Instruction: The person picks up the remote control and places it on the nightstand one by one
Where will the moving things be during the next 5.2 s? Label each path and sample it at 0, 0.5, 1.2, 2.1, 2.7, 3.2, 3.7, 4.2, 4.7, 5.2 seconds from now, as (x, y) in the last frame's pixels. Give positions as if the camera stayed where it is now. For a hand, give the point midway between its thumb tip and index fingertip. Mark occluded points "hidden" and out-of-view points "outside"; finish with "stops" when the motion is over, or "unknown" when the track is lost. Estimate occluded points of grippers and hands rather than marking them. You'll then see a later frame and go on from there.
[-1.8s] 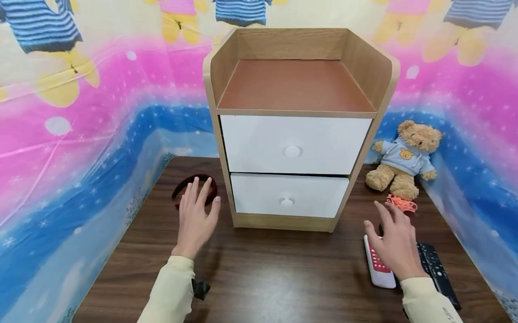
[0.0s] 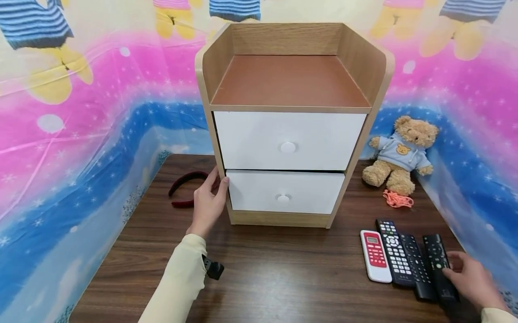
black remote with green button: (439, 267) (425, 231) (382, 163) (258, 74) (226, 83) stops
right hand: (433, 259) (418, 223) (378, 162) (258, 70) (225, 78) (230, 87) (247, 82) (338, 122) (399, 187) (404, 237)

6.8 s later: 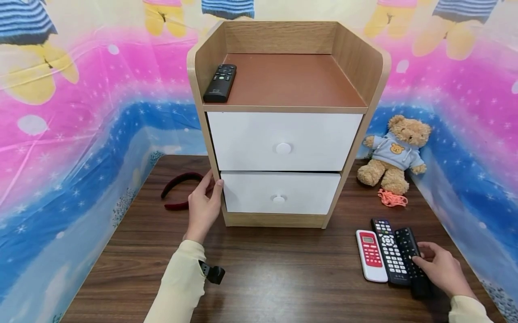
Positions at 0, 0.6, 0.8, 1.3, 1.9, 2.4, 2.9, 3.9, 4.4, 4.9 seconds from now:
black remote with small dark buttons: (413, 263) (403, 223) (395, 206) (349, 161) (284, 80) (253, 78) (242, 81) stops
right hand: (404, 245) (397, 210) (390, 196) (348, 151) (282, 74) (251, 73) (242, 75) (299, 90) (358, 148) (373, 201)

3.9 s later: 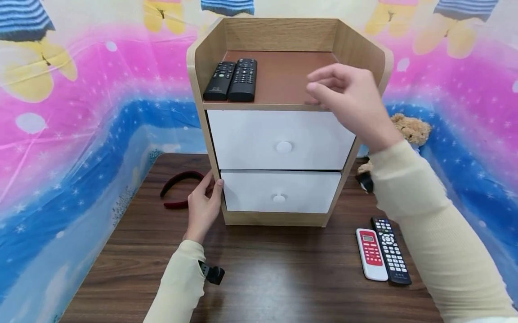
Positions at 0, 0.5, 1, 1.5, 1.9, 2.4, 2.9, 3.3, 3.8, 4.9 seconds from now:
black remote with white buttons: (391, 250) (391, 250) (391, 250) (389, 250) (389, 249) (388, 249) (390, 242) (389, 216) (368, 177) (275, 70)
right hand: (300, 88) (359, 146) (373, 199) (382, 236) (380, 238) (381, 238) (382, 231) (384, 209) (368, 171) (274, 65)

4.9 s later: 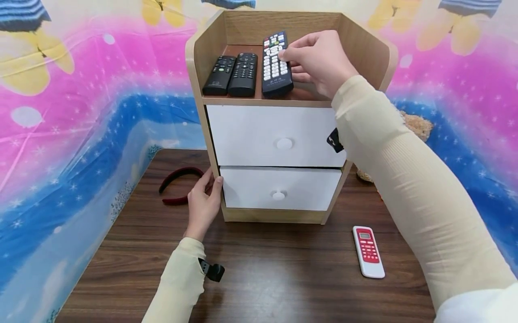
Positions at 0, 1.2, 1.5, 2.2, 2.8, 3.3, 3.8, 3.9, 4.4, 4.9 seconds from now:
right hand: (275, 60) (279, 71) (309, 82) (359, 188) (361, 233) (362, 240) (364, 240) (365, 240) (363, 238) (363, 233)

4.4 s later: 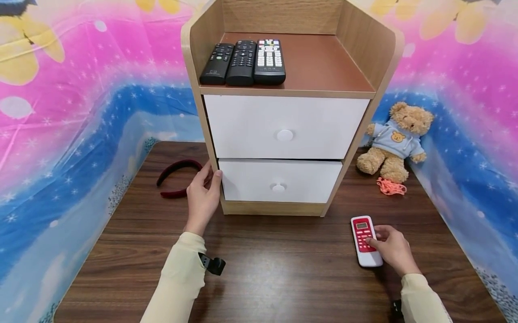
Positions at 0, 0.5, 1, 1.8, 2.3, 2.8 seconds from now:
white and red remote: (366, 240) (366, 237) (370, 214) (346, 106) (316, 60) (304, 60)
right hand: (362, 231) (362, 226) (367, 203) (348, 99) (318, 51) (303, 51)

